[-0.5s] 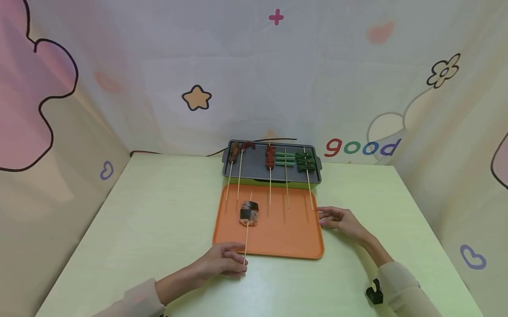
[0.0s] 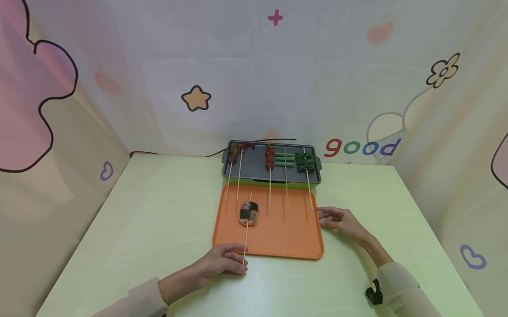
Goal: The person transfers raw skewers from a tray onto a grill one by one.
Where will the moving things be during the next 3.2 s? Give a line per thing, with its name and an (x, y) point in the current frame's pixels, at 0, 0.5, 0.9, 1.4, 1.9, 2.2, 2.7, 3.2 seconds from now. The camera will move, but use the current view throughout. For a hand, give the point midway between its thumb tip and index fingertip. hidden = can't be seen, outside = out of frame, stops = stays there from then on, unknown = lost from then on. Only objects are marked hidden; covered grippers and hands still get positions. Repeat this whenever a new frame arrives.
seaweed-wrapped fish skewer: (248, 214) (252, 212) (252, 205) (252, 188) (251, 167) (252, 161) (256, 159) (256, 163)
left hand: (250, 251) (250, 252) (249, 246) (250, 232) (252, 212) (254, 202) (256, 192) (255, 193)

